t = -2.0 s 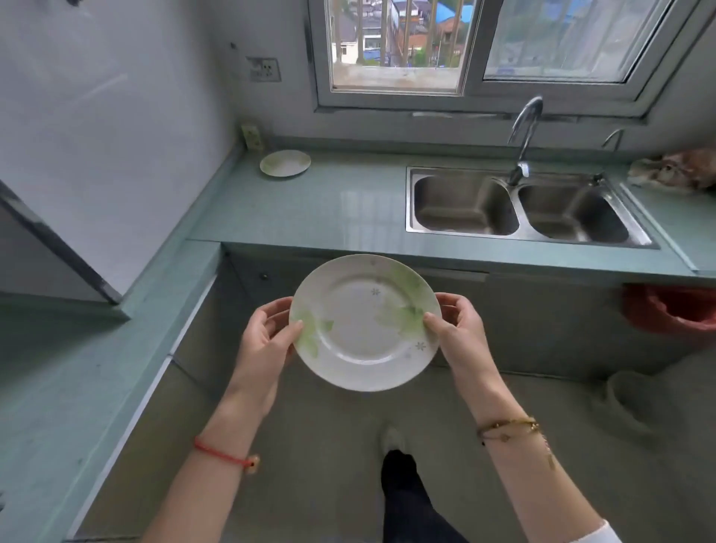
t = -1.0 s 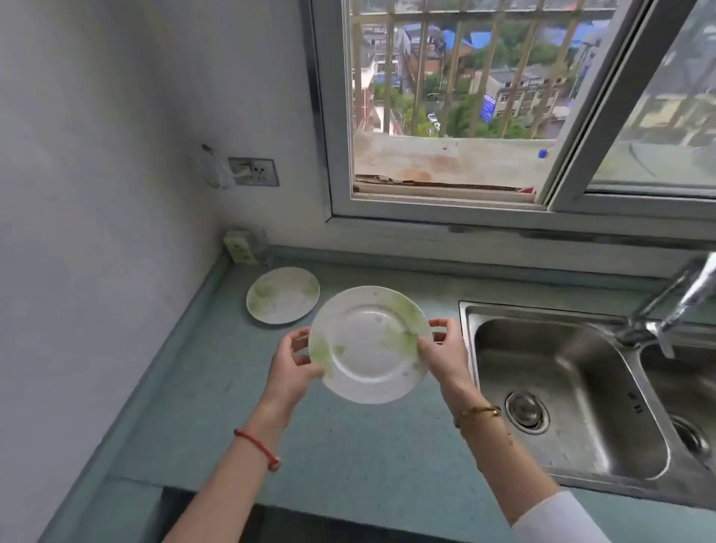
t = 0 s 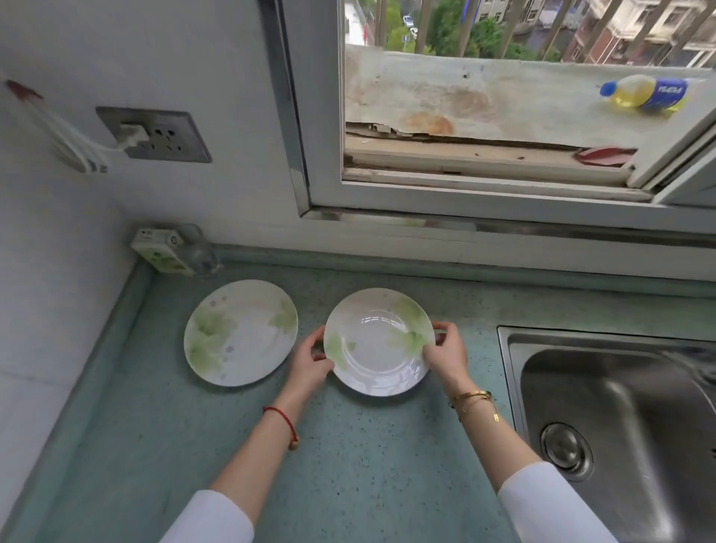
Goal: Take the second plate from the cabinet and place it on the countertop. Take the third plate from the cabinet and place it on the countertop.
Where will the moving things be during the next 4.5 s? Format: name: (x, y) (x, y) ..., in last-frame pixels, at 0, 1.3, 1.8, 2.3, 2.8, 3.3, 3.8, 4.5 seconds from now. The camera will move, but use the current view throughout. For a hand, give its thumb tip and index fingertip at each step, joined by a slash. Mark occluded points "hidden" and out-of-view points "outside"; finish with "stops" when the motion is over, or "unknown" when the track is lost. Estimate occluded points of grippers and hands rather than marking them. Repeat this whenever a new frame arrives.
left hand: (333, 368)/(325, 327) outside/(166, 530) unknown
right hand: (427, 348)/(432, 328) (359, 471)/(347, 443) unknown

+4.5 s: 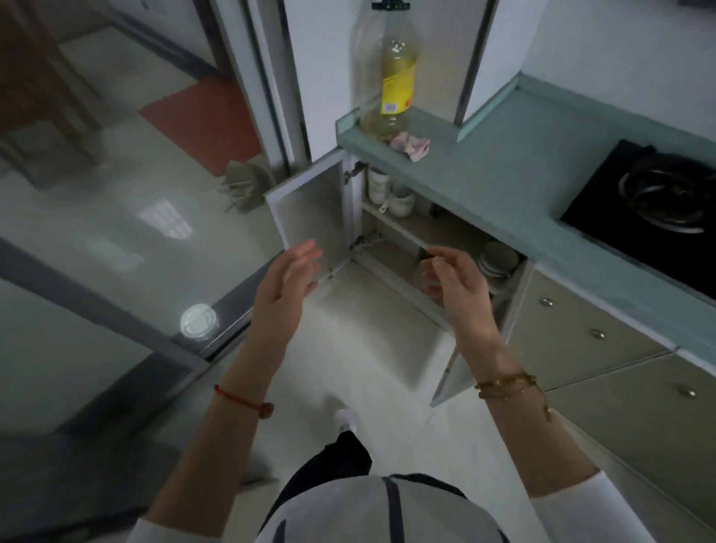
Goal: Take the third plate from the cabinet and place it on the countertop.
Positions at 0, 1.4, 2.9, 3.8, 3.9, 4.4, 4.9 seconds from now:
white plate with green leaf pattern: hidden (426, 247) (433, 281) (420, 286) (417, 286) (416, 263) (472, 214)
left hand: (307, 264)/(315, 245) (401, 233)/(406, 230) (414, 277)/(417, 272) (399, 276)/(402, 271) (395, 276)/(399, 269) (390, 250)/(396, 239) (437, 189)/(448, 176)
right hand: (437, 261)/(430, 251) (443, 263)/(442, 261) (445, 294)/(450, 290) (435, 300)/(440, 296) (433, 300)/(438, 295) (437, 283)/(444, 273) (496, 241)/(507, 234)

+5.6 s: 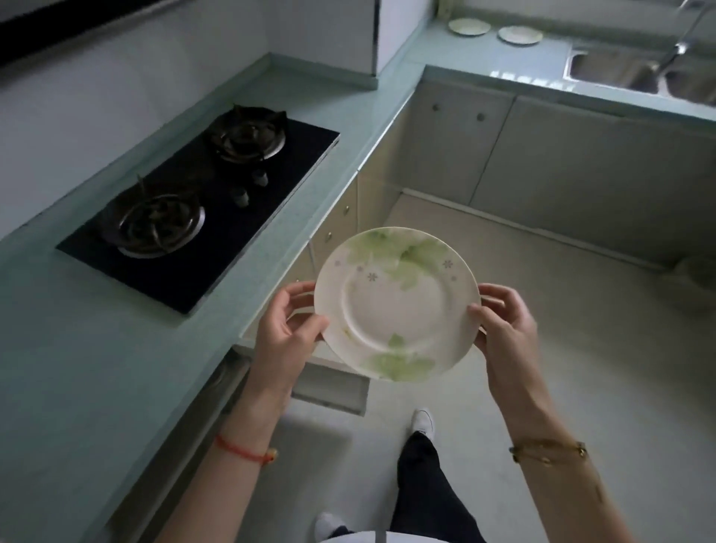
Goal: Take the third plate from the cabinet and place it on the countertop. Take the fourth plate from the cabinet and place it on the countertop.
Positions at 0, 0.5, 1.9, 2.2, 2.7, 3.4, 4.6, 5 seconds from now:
white plate with green leaf pattern: (397, 303) (536, 181) (514, 11) (496, 5) (463, 28) (451, 44) stops
left hand: (327, 319)/(322, 287) (477, 189)/(476, 165) (483, 17)/(485, 2) (469, 15)/(469, 0) (443, 34)/(438, 29) (431, 47)/(429, 44) (450, 12)/(445, 7) (467, 11)/(460, 6)
right hand: (468, 309)/(470, 292) (594, 192)/(596, 180) (544, 18)/(546, 12) (522, 8)/(523, 4) (486, 30)/(486, 28) (472, 47)/(472, 44) (490, 3)/(486, 5) (491, 1)/(486, 2)

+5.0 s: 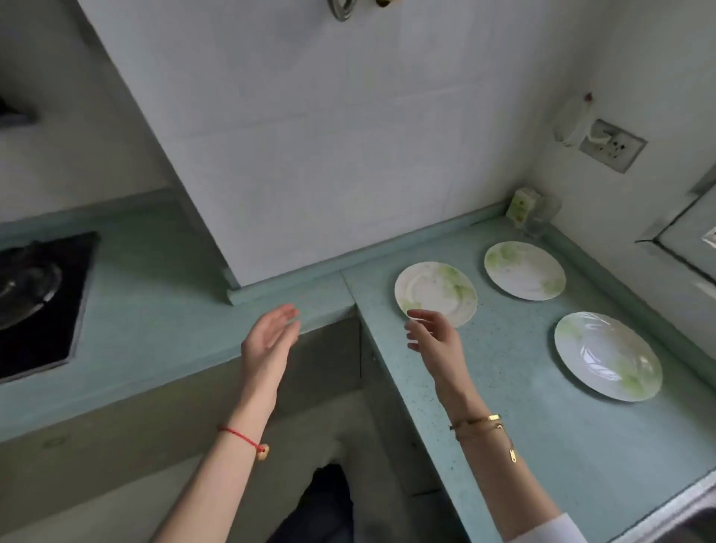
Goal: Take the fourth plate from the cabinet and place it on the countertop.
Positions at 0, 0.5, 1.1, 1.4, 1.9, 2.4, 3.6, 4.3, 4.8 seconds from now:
left hand: (299, 326)/(294, 308) outside unknown
right hand: (412, 322)/(410, 313) (202, 445)/(192, 437) outside unknown

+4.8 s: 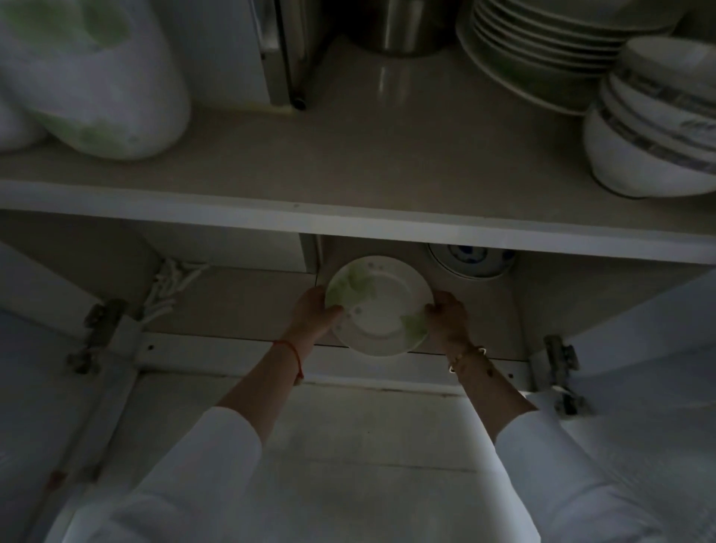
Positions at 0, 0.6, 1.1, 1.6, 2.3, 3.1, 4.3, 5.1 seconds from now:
white plate with green leaf pattern: (378, 306) (373, 335) (447, 476) hidden hidden hidden hidden hidden
left hand: (349, 309)/(341, 304) (316, 346)/(320, 318) outside/(212, 370) unknown
right hand: (430, 310)/(430, 299) (429, 350)/(438, 334) (683, 534)/(667, 475) unknown

